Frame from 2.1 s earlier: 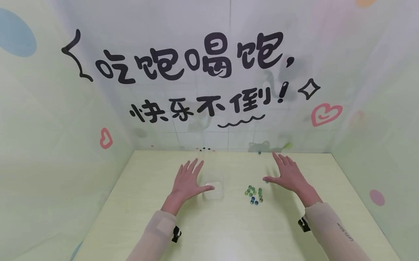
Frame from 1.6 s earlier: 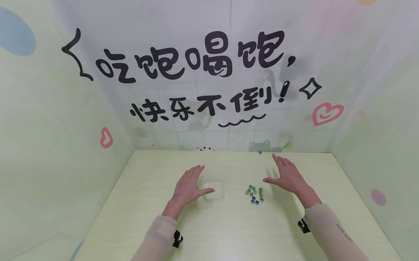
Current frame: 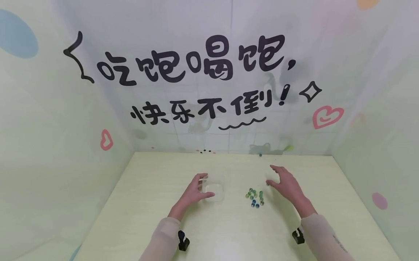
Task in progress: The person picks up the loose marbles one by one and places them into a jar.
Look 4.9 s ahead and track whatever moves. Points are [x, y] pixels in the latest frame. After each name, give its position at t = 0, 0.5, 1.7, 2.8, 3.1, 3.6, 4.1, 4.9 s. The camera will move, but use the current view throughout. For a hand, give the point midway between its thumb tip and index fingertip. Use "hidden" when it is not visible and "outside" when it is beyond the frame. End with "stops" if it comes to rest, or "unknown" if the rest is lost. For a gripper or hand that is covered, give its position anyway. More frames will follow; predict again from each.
blue glass marble: [268, 186] [268, 186] [268, 186] [268, 187] [269, 186] [266, 183] [263, 183] [246, 186]
right hand: [263, 172] [263, 177] [264, 181] [262, 185] [263, 185] [261, 184] [256, 183] [240, 185]

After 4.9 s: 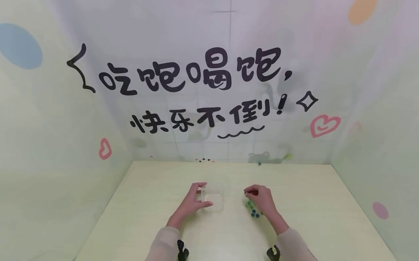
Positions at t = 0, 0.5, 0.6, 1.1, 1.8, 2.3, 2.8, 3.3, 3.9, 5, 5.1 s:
blue glass marble: [245, 193] [235, 194] [233, 195] [222, 197] [216, 196] stops
right hand: [239, 193] [228, 194] [227, 194] [217, 196] [218, 197] [235, 193] [250, 195] [257, 197] stops

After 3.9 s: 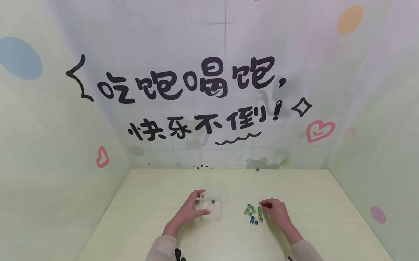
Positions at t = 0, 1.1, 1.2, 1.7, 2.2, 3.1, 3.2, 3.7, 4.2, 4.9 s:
green glass marble: [259, 209] [259, 209] [259, 209] [259, 209] [259, 209] [259, 208] [259, 208] [256, 204] [245, 202] [227, 204]
right hand: [256, 206] [255, 206] [255, 205] [254, 206] [252, 206] [253, 206] [252, 205] [250, 202] [238, 200] [222, 200]

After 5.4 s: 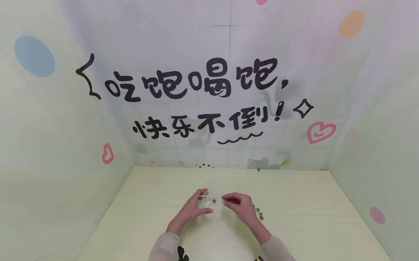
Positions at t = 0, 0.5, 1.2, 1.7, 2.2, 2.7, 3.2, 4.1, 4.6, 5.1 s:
green glass marble: [223, 201] [220, 203] [212, 202] stops
right hand: [217, 200] [215, 201] [216, 200] [221, 200] [226, 200] [232, 201] [240, 202] [253, 208] [255, 212] [256, 215]

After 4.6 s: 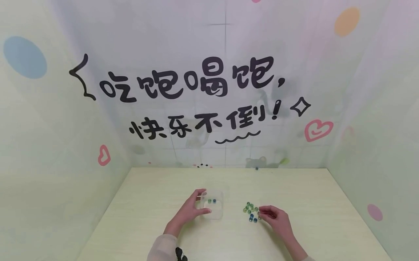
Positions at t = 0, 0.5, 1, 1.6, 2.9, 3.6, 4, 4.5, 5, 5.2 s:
amber-green glass marble: [259, 218] [259, 218] [260, 218] [260, 218] [259, 219] [246, 207] [235, 205] [221, 206] [216, 209] [215, 209]
right hand: [253, 212] [254, 214] [254, 215] [254, 216] [255, 215] [240, 204] [231, 202] [221, 202] [216, 203] [215, 204]

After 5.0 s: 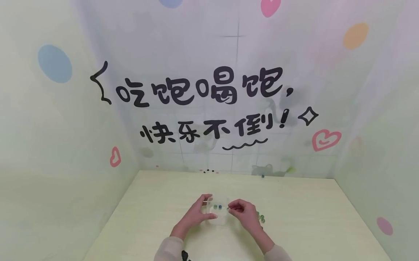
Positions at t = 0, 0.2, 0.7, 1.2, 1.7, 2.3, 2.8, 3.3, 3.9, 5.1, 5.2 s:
amber-green glass marble: [228, 210] [228, 210] [217, 209] stops
right hand: [223, 208] [221, 209] [222, 209] [230, 209] [238, 210] [247, 212] [253, 217] [255, 222] [255, 226] stops

